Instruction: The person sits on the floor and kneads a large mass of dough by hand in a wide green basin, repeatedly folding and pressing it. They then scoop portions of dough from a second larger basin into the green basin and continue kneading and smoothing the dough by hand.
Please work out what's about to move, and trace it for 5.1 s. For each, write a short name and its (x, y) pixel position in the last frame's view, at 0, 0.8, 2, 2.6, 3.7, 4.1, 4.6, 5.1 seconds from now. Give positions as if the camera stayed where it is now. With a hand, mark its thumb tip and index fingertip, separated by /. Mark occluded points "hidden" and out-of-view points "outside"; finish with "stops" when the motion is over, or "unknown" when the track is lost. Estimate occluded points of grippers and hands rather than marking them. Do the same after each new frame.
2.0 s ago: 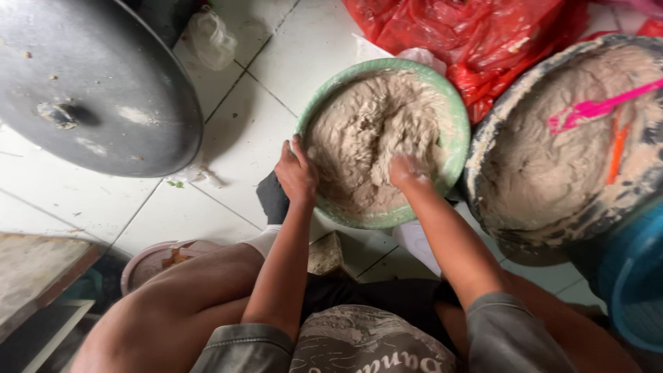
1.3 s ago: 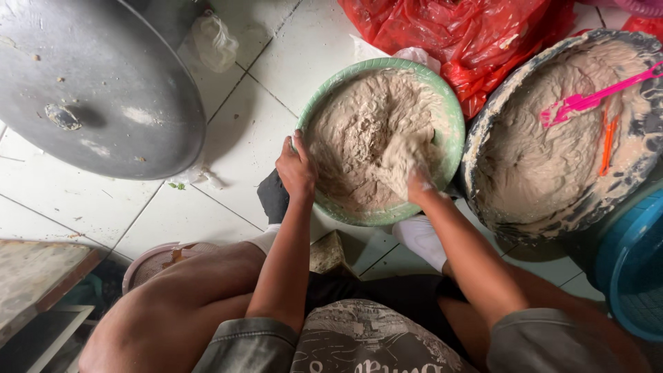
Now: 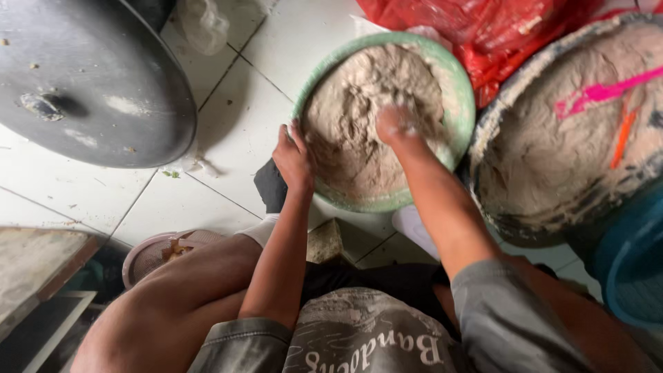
green plastic basin: (382, 122) (389, 139) (395, 140) (395, 134) (384, 138) (389, 145) (391, 136) (395, 137)
mass of beige dough: (375, 120) (383, 135) (391, 133) (390, 131) (380, 136) (383, 143) (385, 136) (388, 137)
left hand: (294, 118)/(294, 125) (308, 118)/(297, 118) (310, 114)/(306, 118) (308, 119)/(306, 124) (298, 132)/(290, 128) (310, 120)/(305, 110) (305, 121)/(304, 118) (311, 119)/(309, 116)
right hand: (381, 124)/(382, 126) (402, 131)/(400, 129) (388, 147)/(387, 148) (411, 147)/(409, 145) (384, 157)/(383, 144) (411, 95)/(409, 107) (354, 123)/(366, 122) (406, 84)/(405, 83)

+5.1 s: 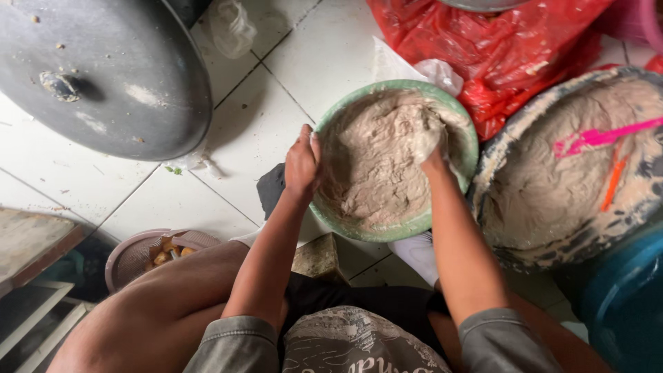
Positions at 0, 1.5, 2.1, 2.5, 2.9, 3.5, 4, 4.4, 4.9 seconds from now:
green plastic basin: (393, 161) (389, 160) (389, 165) (386, 155) (384, 155) (382, 160) (384, 156) (385, 155) (379, 159)
mass of beige dough: (385, 161) (375, 161) (384, 163) (393, 161) (385, 157) (380, 154) (382, 146) (380, 146) (377, 151)
left hand: (314, 135)/(312, 131) (311, 134)/(302, 122) (308, 141)/(301, 129) (305, 130)/(301, 120) (307, 127)/(301, 114) (308, 126)/(306, 129) (309, 126)/(305, 123) (313, 122)/(309, 125) (307, 129)/(302, 125)
right hand: (407, 112)/(406, 112) (395, 146)/(392, 130) (316, 162)/(320, 163) (402, 208)/(404, 210) (381, 198)/(378, 182) (319, 189)/(319, 187) (407, 164)/(413, 174) (396, 159)/(396, 166) (371, 146)/(370, 149)

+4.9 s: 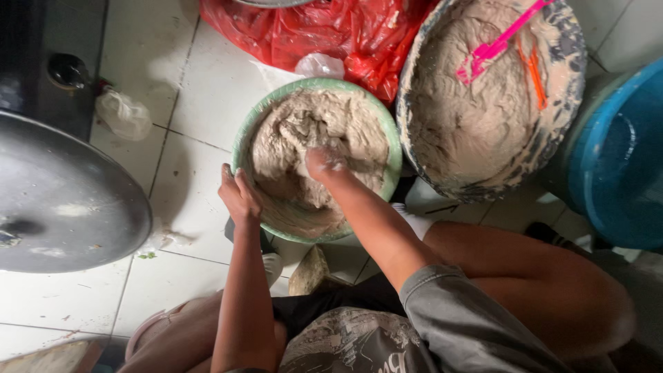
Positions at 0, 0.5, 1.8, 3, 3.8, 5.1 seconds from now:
green plastic basin: (317, 161) (320, 156) (323, 159) (323, 164) (323, 171) (327, 170)
mass of beige dough: (317, 153) (322, 148) (329, 155) (325, 158) (324, 165) (329, 166)
left hand: (237, 167)/(234, 164) (240, 162)/(236, 160) (245, 163)/(231, 154) (241, 172)/(240, 170) (244, 194)/(239, 190) (251, 193)/(242, 189)
right hand: (308, 152)/(310, 155) (332, 182)/(336, 185) (328, 164)/(332, 164) (341, 154)/(343, 151) (333, 182)/(336, 181) (316, 164)/(318, 163)

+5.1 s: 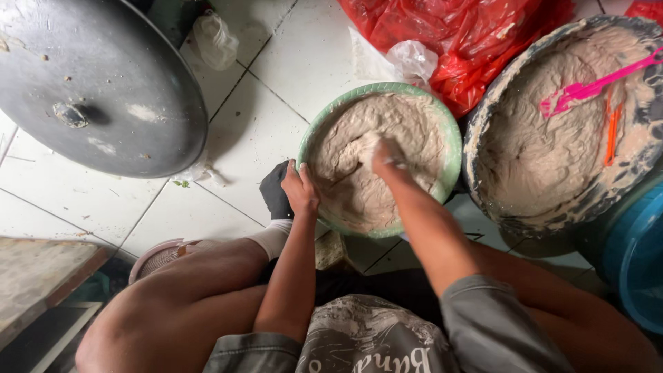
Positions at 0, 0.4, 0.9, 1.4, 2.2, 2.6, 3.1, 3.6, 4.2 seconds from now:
right hand: (366, 152)/(367, 152) (391, 159)/(390, 159) (372, 152)/(373, 153) (415, 203)/(413, 204) (379, 163)/(380, 161) (357, 194)/(361, 193) (400, 136)/(406, 134) (373, 188)/(378, 187) (404, 148)/(407, 141)

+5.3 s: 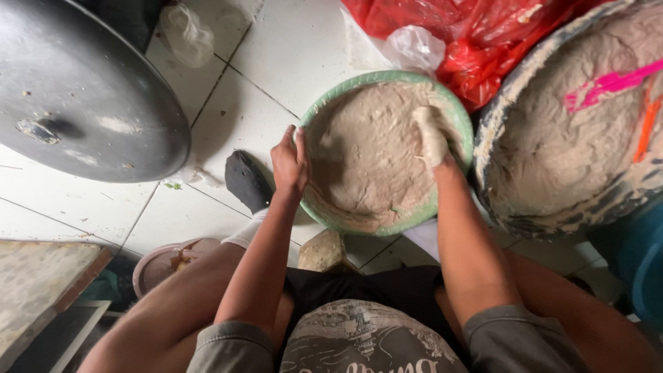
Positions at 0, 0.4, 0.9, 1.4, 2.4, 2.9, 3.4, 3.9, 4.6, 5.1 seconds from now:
green plastic basin: (384, 152) (387, 151) (379, 145) (386, 148) (382, 146) (369, 142) stops
mass of beige dough: (379, 152) (375, 150) (370, 152) (379, 151) (377, 148) (370, 127) (370, 131) (372, 150) (360, 130) (361, 130)
left hand: (300, 128)/(292, 125) (298, 133)/(291, 131) (278, 124)/(289, 117) (299, 130)/(298, 120) (292, 120)/(291, 110) (221, 173)/(210, 140) (336, 333)/(346, 293) (327, 327)/(335, 297) (326, 339)/(332, 306) (326, 346)/(338, 313)
right hand: (425, 110)/(415, 116) (400, 96)/(379, 103) (378, 204)/(378, 202) (400, 103)/(393, 105) (374, 208)/(382, 198) (366, 129)/(380, 117) (378, 164)/(383, 148) (394, 76)/(382, 81) (344, 95)/(346, 89) (365, 116)/(371, 96)

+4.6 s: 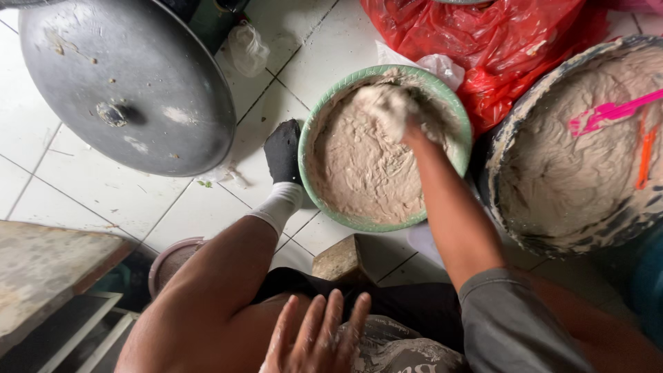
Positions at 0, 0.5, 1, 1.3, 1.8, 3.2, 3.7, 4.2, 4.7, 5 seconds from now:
green plastic basin: (385, 148) (385, 148) (385, 148) (385, 148) (385, 148) (385, 148) (385, 148) (386, 158) (398, 153) (401, 152)
mass of beige dough: (379, 153) (382, 150) (388, 171) (396, 168) (383, 164) (388, 160) (384, 160) (381, 156) (395, 154) (399, 154)
left hand: (347, 330)/(356, 295) (347, 335)/(362, 302) (365, 333)/(368, 301) (355, 335)/(365, 298) (362, 345)/(371, 285) (363, 348)/(367, 285) (347, 345)/(356, 289) (309, 158)/(285, 149) (308, 154)/(312, 161) (311, 149)/(314, 169)
right hand: (367, 120)/(369, 117) (387, 137)/(393, 122) (369, 130)/(370, 133) (383, 189)/(385, 175) (375, 196)/(377, 176) (373, 176)/(379, 155) (401, 174)/(411, 152) (394, 140)/(412, 118) (405, 150)/(421, 139) (400, 142)/(406, 138)

